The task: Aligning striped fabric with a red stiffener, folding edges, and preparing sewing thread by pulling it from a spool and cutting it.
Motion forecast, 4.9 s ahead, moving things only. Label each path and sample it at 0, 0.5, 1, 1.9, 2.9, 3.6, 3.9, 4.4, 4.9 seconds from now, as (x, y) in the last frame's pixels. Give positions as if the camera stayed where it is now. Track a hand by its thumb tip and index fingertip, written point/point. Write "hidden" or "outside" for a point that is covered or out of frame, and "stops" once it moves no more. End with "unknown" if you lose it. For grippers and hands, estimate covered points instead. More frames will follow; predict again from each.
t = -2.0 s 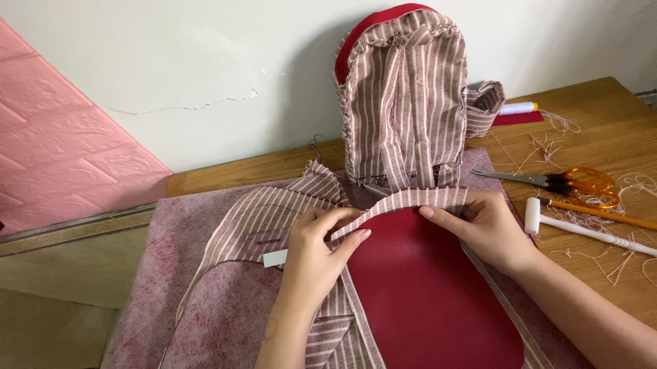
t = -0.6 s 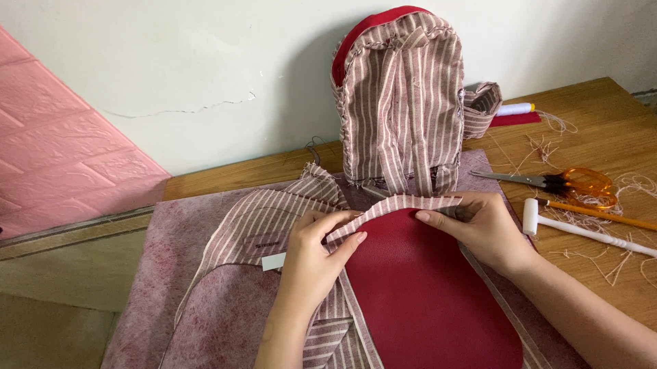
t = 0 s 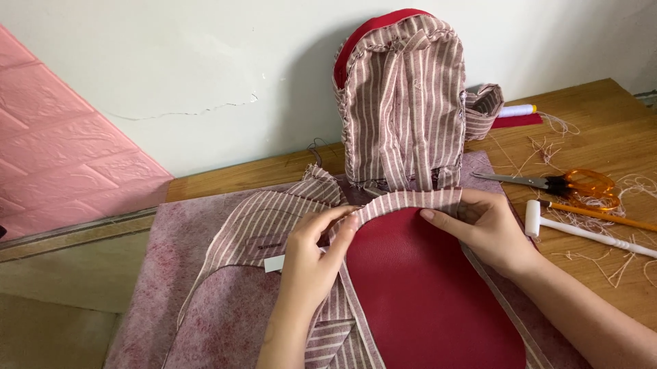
red rounded stiffener panel: (427, 294) (427, 297) (428, 299) (430, 303) (434, 310) (428, 305) stops
rectangular striped fabric piece: (404, 199) (407, 213) (405, 221) (399, 227) (399, 232) (406, 213) (398, 199) stops
left hand: (356, 224)/(352, 206) (355, 229)/(355, 202) (365, 242)/(363, 219) (357, 242)/(374, 229) (385, 247)/(386, 227) (360, 231)/(369, 209) (354, 226)/(358, 200) (360, 231)/(354, 195) (370, 238)/(353, 193)
right hand: (428, 218)/(421, 206) (429, 225)/(424, 208) (428, 230)/(424, 217) (445, 209)/(418, 224) (420, 231)/(414, 214) (433, 222)/(425, 183) (436, 199)/(438, 209) (416, 219)/(425, 199) (422, 217)/(428, 200)

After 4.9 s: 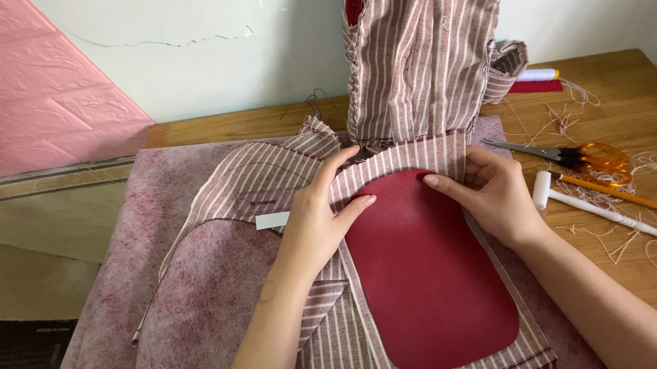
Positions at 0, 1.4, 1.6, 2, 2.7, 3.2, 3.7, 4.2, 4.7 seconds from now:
rectangular striped fabric piece: (406, 156) (414, 161) (415, 161) (418, 167) (414, 159) (412, 156) (411, 160) (414, 158) (412, 151)
left hand: (373, 197)/(359, 146) (375, 194)/(370, 169) (376, 195)/(369, 169) (379, 197)/(375, 172) (375, 194)/(373, 173) (365, 186)/(347, 160) (371, 194)/(355, 159) stops
right hand: (428, 180)/(436, 163) (421, 172)/(430, 181) (421, 173)/(428, 181) (415, 186)/(430, 198) (423, 172)/(437, 189) (425, 174)/(436, 184) (422, 174)/(439, 188) (426, 174)/(433, 179) (418, 196)/(426, 162)

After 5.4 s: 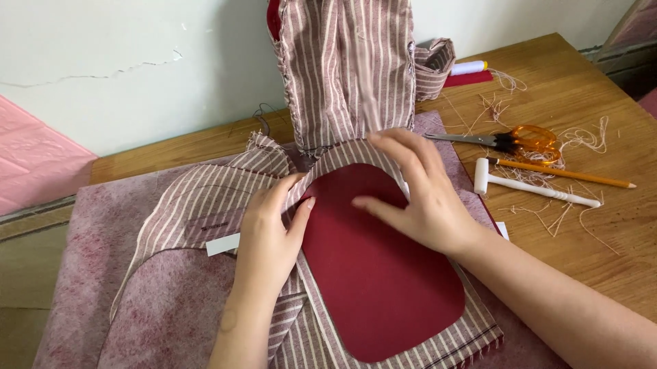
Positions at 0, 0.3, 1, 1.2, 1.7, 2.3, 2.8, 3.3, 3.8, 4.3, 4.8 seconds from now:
left hand: (309, 204)/(300, 176) (312, 203)/(301, 176) (313, 202)/(300, 176) (314, 202)/(301, 176) (314, 202)/(297, 163) (312, 199)/(294, 159) (313, 200)/(298, 164) (312, 200)/(301, 165) (313, 200)/(302, 167) (311, 203)/(295, 163) (293, 196)/(290, 165)
right hand: (357, 203)/(370, 136) (393, 344)/(364, 288) (388, 354)/(371, 298) outside/(368, 307) (406, 367)/(368, 314) (411, 361)/(389, 354) (413, 347)/(391, 329) (408, 350)/(389, 327) (413, 338)/(379, 283) (378, 310)/(337, 246) (394, 327)/(338, 240)

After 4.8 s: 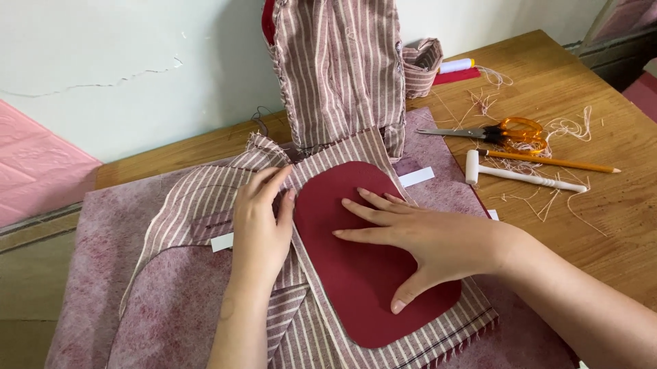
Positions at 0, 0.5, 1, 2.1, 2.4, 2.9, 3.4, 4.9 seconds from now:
rectangular striped fabric piece: (340, 153) (340, 153) (345, 151) (345, 152) (348, 152) (349, 152) (353, 152) (357, 152)
left hand: (291, 194)/(288, 164) (291, 194)/(289, 165) (311, 198)/(314, 177) (309, 192)/(301, 184) (319, 196)/(313, 187) (312, 191)/(303, 161) (327, 202)/(312, 160) (326, 206)/(323, 181)

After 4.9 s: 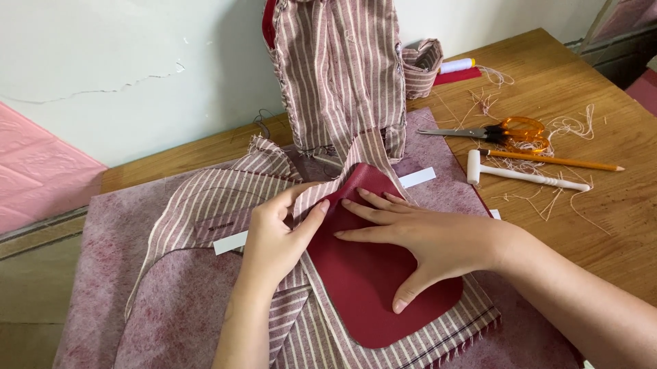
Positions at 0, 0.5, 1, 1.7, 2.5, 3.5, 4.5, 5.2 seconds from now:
rectangular striped fabric piece: (356, 153) (346, 153) (349, 152) (350, 154) (353, 177) (345, 185) stops
left hand: (326, 207)/(323, 181) (317, 200)/(314, 177) (321, 216)/(321, 191) (310, 206)/(325, 190) (308, 210)/(324, 182) (302, 205)/(331, 197) (300, 213)/(335, 190) (300, 214)/(335, 201)
right hand: (393, 312)/(337, 234) (372, 285)/(337, 218) (361, 228)/(346, 197) (378, 167)/(370, 141) (375, 196)/(365, 191) (364, 179)/(360, 173) (372, 183)/(368, 173) (364, 182)/(362, 174)

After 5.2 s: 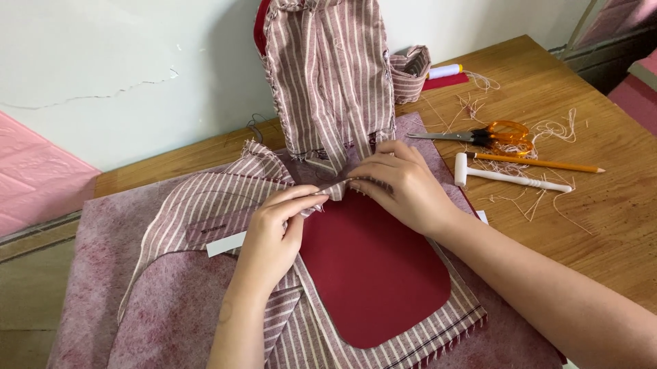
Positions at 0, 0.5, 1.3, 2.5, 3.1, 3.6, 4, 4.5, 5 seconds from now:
rectangular striped fabric piece: (336, 191) (338, 185) (337, 184) (336, 186) (337, 183) (337, 176) (339, 174) (339, 173) (361, 170)
left hand: (292, 214)/(326, 201) (292, 209)/(324, 189) (294, 208)/(320, 187) (293, 210)/(321, 186) (292, 206)/(314, 175) (315, 220)/(299, 168) (302, 205)/(306, 177) (306, 199)/(309, 186) (305, 199)/(309, 186)
right hand: (354, 182)/(352, 175) (356, 178)/(358, 174) (354, 180)/(355, 171) (353, 185)/(354, 175) (356, 179)/(357, 170) (365, 169)/(366, 161) (365, 170)/(368, 162) (363, 171)/(366, 159) (448, 90)/(445, 85)

